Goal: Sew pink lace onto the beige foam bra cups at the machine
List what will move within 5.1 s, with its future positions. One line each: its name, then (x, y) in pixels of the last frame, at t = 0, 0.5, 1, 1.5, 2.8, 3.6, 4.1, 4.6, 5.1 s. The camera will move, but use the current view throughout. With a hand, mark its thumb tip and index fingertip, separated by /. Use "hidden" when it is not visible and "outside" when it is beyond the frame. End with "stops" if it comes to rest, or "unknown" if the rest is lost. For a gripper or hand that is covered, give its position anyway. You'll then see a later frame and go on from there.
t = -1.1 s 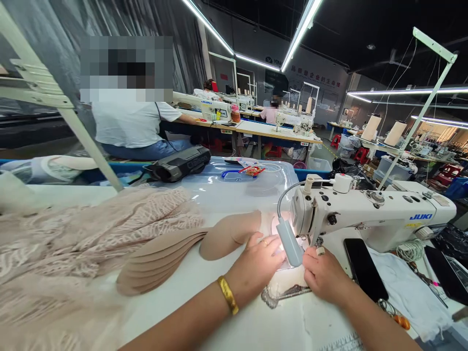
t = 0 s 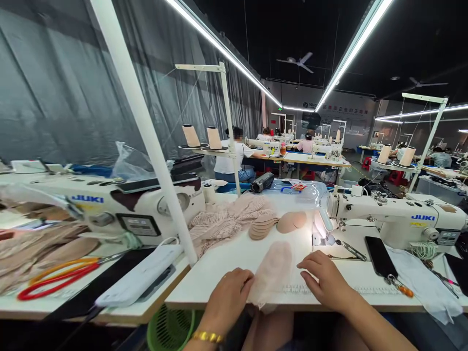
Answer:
pink lace piece: (272, 275) (261, 278) (288, 257) (296, 258) (301, 244) (303, 238) (304, 236) (310, 235) (310, 235)
beige foam bra cup: hidden hidden hidden (291, 214) (301, 244) (316, 248) stops
left hand: (251, 277)/(253, 282) (252, 260)/(248, 275) (279, 228)/(282, 221) (292, 212)/(293, 214) (294, 251)/(296, 247) (309, 247)/(312, 253) (315, 242)/(317, 250) (317, 240)/(319, 246) (316, 238)/(319, 243)
right hand: (304, 273)/(296, 270) (274, 247)/(271, 250) (303, 241)/(308, 248) (310, 236)/(314, 243) (316, 250)/(309, 245) (329, 249)/(323, 251) (330, 249)/(325, 251) (333, 250)/(330, 251) (334, 250)/(331, 251)

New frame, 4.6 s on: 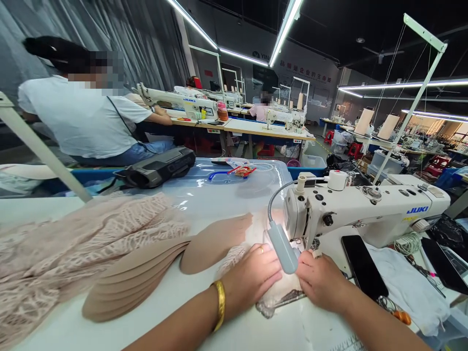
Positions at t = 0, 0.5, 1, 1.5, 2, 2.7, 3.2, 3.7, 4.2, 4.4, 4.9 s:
pink lace piece: (263, 271) (264, 270) (258, 262) (225, 330) outside outside outside (272, 336) outside (299, 324) (305, 312)
beige foam bra cup: (282, 281) (279, 279) (275, 268) (235, 324) outside outside outside (280, 335) outside (286, 312) (289, 299)
left hand: (279, 271)/(282, 278) (277, 266)/(282, 271) (265, 260)/(272, 268) outside/(183, 322) outside/(239, 343) outside/(237, 347) outside/(255, 330) unknown
right hand: (305, 276)/(301, 282) (307, 276)/(302, 282) (298, 274)/(297, 281) (268, 319)/(278, 281) outside outside/(291, 307) outside/(297, 301) outside/(303, 284) outside/(295, 320) (296, 284)/(291, 304) (307, 272)/(294, 282)

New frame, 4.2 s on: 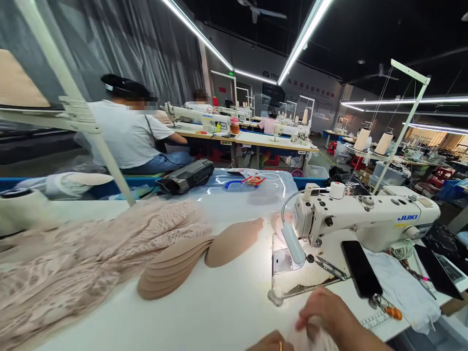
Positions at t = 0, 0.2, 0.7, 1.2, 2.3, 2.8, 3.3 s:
pink lace piece: (311, 339) (303, 313) (308, 307) (312, 309) (291, 300) (291, 284) (290, 282)
beige foam bra cup: (306, 341) (292, 303) (294, 295) (297, 294) (287, 280) (286, 270) (286, 266)
left hand: (295, 350)/outside (284, 336)/(281, 344) (280, 326)/(289, 318) (291, 328)/(296, 318) unknown
right hand: (304, 331)/(301, 305) (301, 279)/(296, 296) (310, 271)/(299, 279) (312, 271)/(299, 276) (313, 276)/(309, 286) (318, 261)/(304, 257) (313, 270)/(302, 267)

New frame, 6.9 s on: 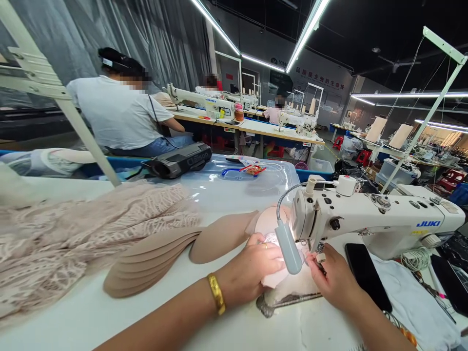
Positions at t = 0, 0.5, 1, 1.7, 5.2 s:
pink lace piece: (284, 268) (282, 273) (277, 260) (264, 229) hidden
beige foam bra cup: (278, 246) (274, 249) (271, 245) (263, 226) hidden
right hand: (313, 261)/(308, 264) (308, 273)/(302, 278) (304, 284)/(298, 293) (306, 273)/(304, 280) (329, 278)/(321, 284)

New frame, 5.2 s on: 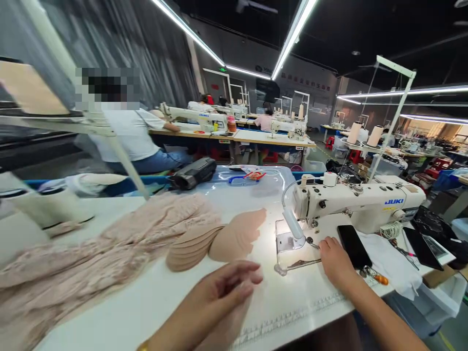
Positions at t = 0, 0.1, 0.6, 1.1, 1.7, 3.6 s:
pink lace piece: hidden (243, 317) (262, 300) (262, 283) (275, 293) (259, 298)
metal thread snips: (317, 247) (310, 256) (307, 259) (304, 263) stops
right hand: (323, 250)/(317, 255) (313, 260)/(309, 264) (281, 283)/(282, 293) (320, 269)/(314, 259) (277, 266)/(286, 279) (290, 251)/(288, 262)

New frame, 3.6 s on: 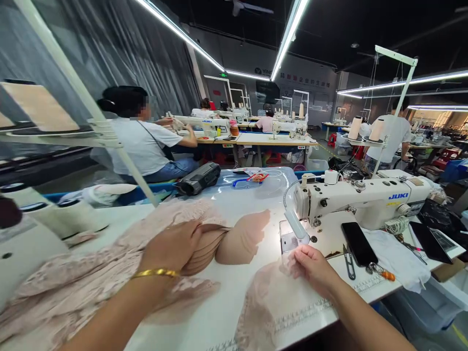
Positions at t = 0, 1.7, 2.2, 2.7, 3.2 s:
pink lace piece: (267, 297) (276, 245) (264, 253) stops
right hand: (295, 251)/(294, 261) (293, 264)/(295, 265) (308, 260)/(301, 266) (310, 262)/(301, 267) (309, 264)/(302, 269)

